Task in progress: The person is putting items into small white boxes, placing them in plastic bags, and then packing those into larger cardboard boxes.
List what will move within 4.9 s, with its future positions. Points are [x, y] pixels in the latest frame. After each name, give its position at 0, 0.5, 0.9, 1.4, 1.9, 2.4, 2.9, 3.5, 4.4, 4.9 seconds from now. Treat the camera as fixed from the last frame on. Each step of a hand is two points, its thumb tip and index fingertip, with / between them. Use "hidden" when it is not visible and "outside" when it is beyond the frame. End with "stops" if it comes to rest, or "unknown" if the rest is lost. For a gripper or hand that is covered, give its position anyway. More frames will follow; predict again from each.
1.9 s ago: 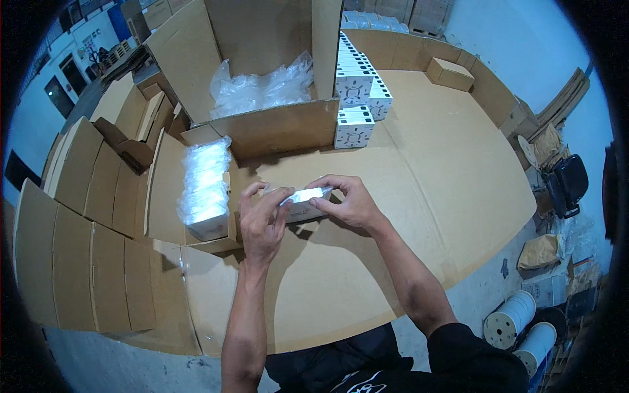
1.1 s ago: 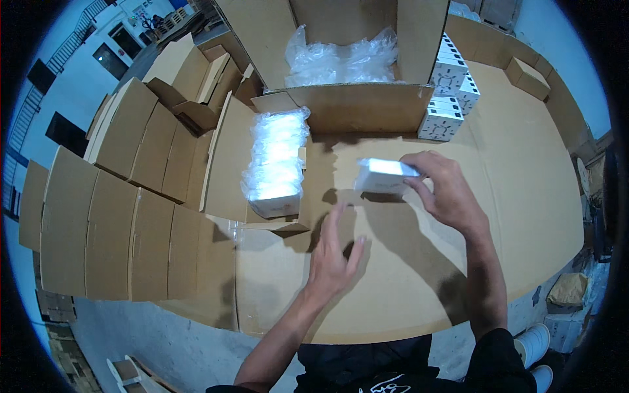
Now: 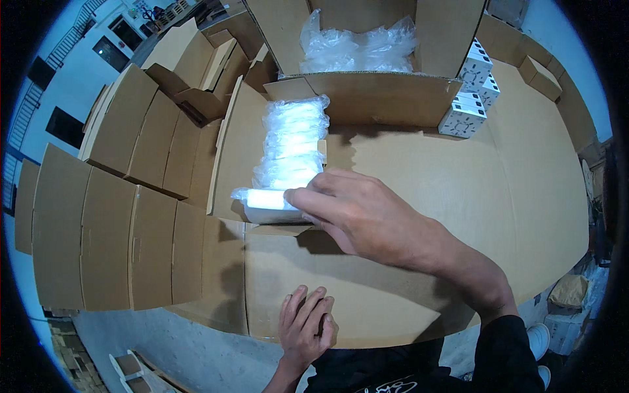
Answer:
small white box in a clear plastic bag: [273, 204] [274, 213] [279, 218] [292, 221] stops
small white box with a red logo: hidden hidden hidden hidden [480, 99] [478, 98] [493, 137] [415, 160] [406, 151] [405, 152]
left hand: [328, 317]/[328, 301] [348, 314]/[336, 279] [368, 303]/[348, 266] [388, 246]/[385, 215] [388, 182]/[387, 157] [388, 181]/[387, 156] [392, 179]/[393, 159] [379, 151]/[386, 148] [382, 164]/[378, 142] [380, 166]/[376, 142]
right hand: [318, 218]/[298, 201] [310, 225]/[289, 210] [299, 248]/[291, 217] [410, 176]/[403, 141] [490, 104]/[490, 82] [485, 111]/[485, 91] [501, 141]/[499, 127] [430, 168]/[426, 149] [421, 165]/[425, 148] [421, 168]/[424, 150]

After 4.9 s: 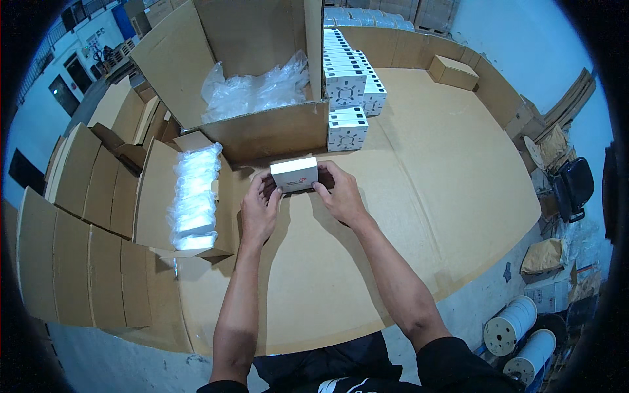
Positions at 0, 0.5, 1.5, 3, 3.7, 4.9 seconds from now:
clear plastic bag: hidden hidden [216, 75] [303, 227] [293, 234] [295, 226]
left hand: [278, 191]/[273, 171] [257, 155]/[257, 143] [219, 57]/[221, 56] [269, 198]/[278, 201] [258, 199]/[270, 203] [256, 200]/[268, 202]
right hand: [317, 185]/[317, 169] [333, 192]/[326, 179] [337, 197]/[330, 186] [311, 201]/[316, 198] [304, 215]/[307, 212] [318, 199]/[321, 193]

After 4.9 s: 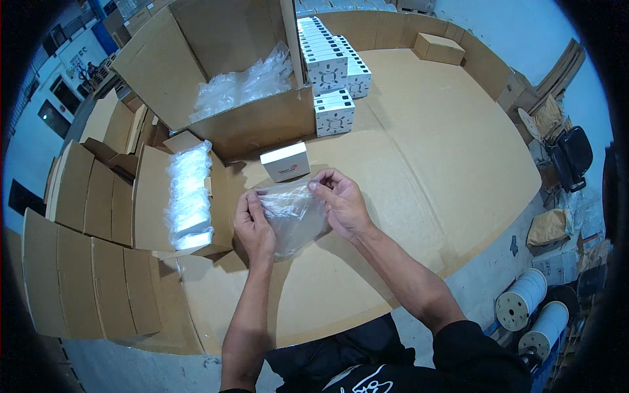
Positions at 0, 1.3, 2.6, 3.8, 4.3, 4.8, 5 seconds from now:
clear plastic bag: [292, 215] [302, 212] [295, 215] [301, 222] [294, 206] [293, 198] [292, 198]
left hand: [250, 193]/[262, 194] [280, 218]/[282, 204] [288, 204]/[272, 191] [301, 211]/[280, 199] [309, 223]/[280, 191] [305, 222]/[281, 193] [304, 220]/[279, 192]
right hand: [311, 185]/[314, 179] [323, 169]/[325, 172] [310, 184]/[309, 186] [312, 205]/[308, 197] [289, 184]/[290, 182] [326, 139]/[316, 127] [319, 148]/[310, 130]

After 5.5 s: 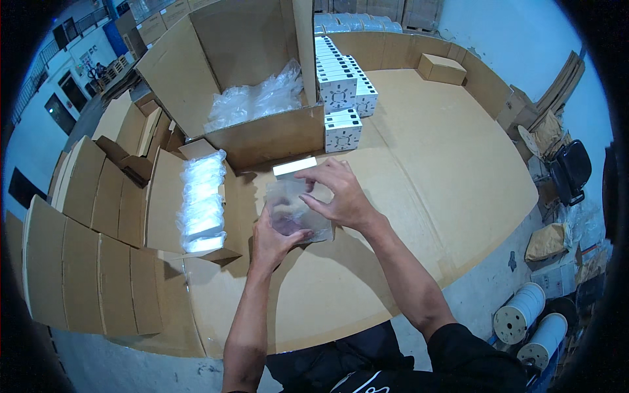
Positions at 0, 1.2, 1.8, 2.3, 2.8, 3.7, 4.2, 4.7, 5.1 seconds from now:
small white box with a red logo: [295, 170] [295, 170] [297, 167] [310, 141] [301, 164] [296, 182] [297, 192] [291, 183] [294, 195]
clear plastic bag: [298, 210] [298, 205] [293, 202] [294, 204] [295, 207] [294, 214] [298, 223] [300, 213] [294, 197]
left hand: [311, 231]/[289, 204] [307, 225]/[291, 201] [302, 224]/[287, 204] [302, 228]/[288, 206] [301, 226]/[287, 205] [303, 225]/[289, 201] [273, 194]/[284, 197] [266, 186]/[278, 186] [263, 181]/[273, 173]
right hand: [305, 200]/[298, 177] [317, 160]/[303, 164] [312, 174]/[308, 152] [330, 154]/[336, 151] [327, 159]/[333, 155] [316, 168]/[324, 167] [312, 177]/[318, 174] [314, 177]/[313, 176] [316, 172]/[315, 173]

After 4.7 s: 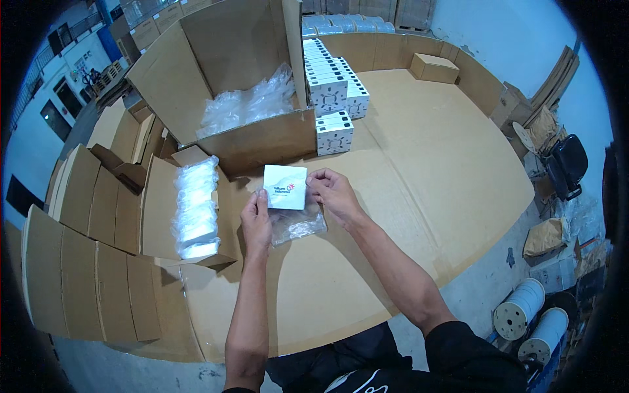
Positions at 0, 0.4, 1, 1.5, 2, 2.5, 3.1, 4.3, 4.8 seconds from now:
small white box with a red logo: [285, 187] [287, 199] [285, 195] [289, 201] [289, 201] [289, 198] [292, 199] [241, 184] [202, 221]
clear plastic bag: [294, 216] [287, 201] [282, 189] [288, 197] [288, 197] [287, 196] [291, 197] [238, 182] [199, 221]
left hand: [260, 191]/[272, 190] [256, 186]/[266, 177] [260, 186]/[260, 173] [280, 199]/[279, 190] [271, 193]/[269, 197] [268, 187]/[262, 199] [274, 194]/[274, 182] [297, 286]/[272, 256] [296, 298]/[269, 269]
right hand: [307, 180]/[307, 179] [309, 176]/[308, 177] [310, 174]/[309, 169] [298, 196]/[295, 185] [302, 186]/[307, 191] [306, 182]/[304, 176] [300, 197]/[295, 185] [270, 188]/[267, 173] [232, 228]/[227, 208]

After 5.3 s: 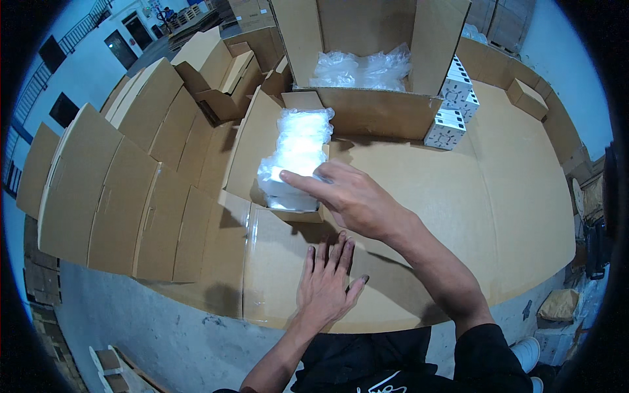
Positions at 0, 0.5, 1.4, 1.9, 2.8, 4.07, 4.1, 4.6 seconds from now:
small white box in a clear plastic bag: [292, 204] [292, 204] [292, 204] [292, 204] [292, 204] [295, 224] [297, 224] [304, 228]
small white box with a red logo: [291, 181] [282, 186] [288, 189] [287, 190] [295, 185] [317, 228] [319, 228] [328, 231]
clear plastic bag: [287, 180] [278, 185] [286, 188] [285, 189] [294, 184] [317, 226] [320, 226] [328, 229]
small cardboard carton with a hinged lid: [288, 158] [288, 158] [288, 158] [288, 158] [288, 158] [352, 217] [354, 216] [359, 218]
left hand: [365, 279]/[348, 241] [366, 278]/[349, 240] [364, 277]/[347, 242] [363, 277]/[347, 241] [340, 258]/[294, 229] [315, 254]/[293, 212] [319, 258]/[296, 215] [358, 255]/[294, 192]
right hand: [322, 194]/[286, 169] [297, 225]/[279, 176] [303, 235]/[281, 181] [312, 240]/[283, 191] [356, 209]/[355, 139] [396, 270]/[392, 259] [396, 271]/[391, 259] [392, 266]/[387, 254]

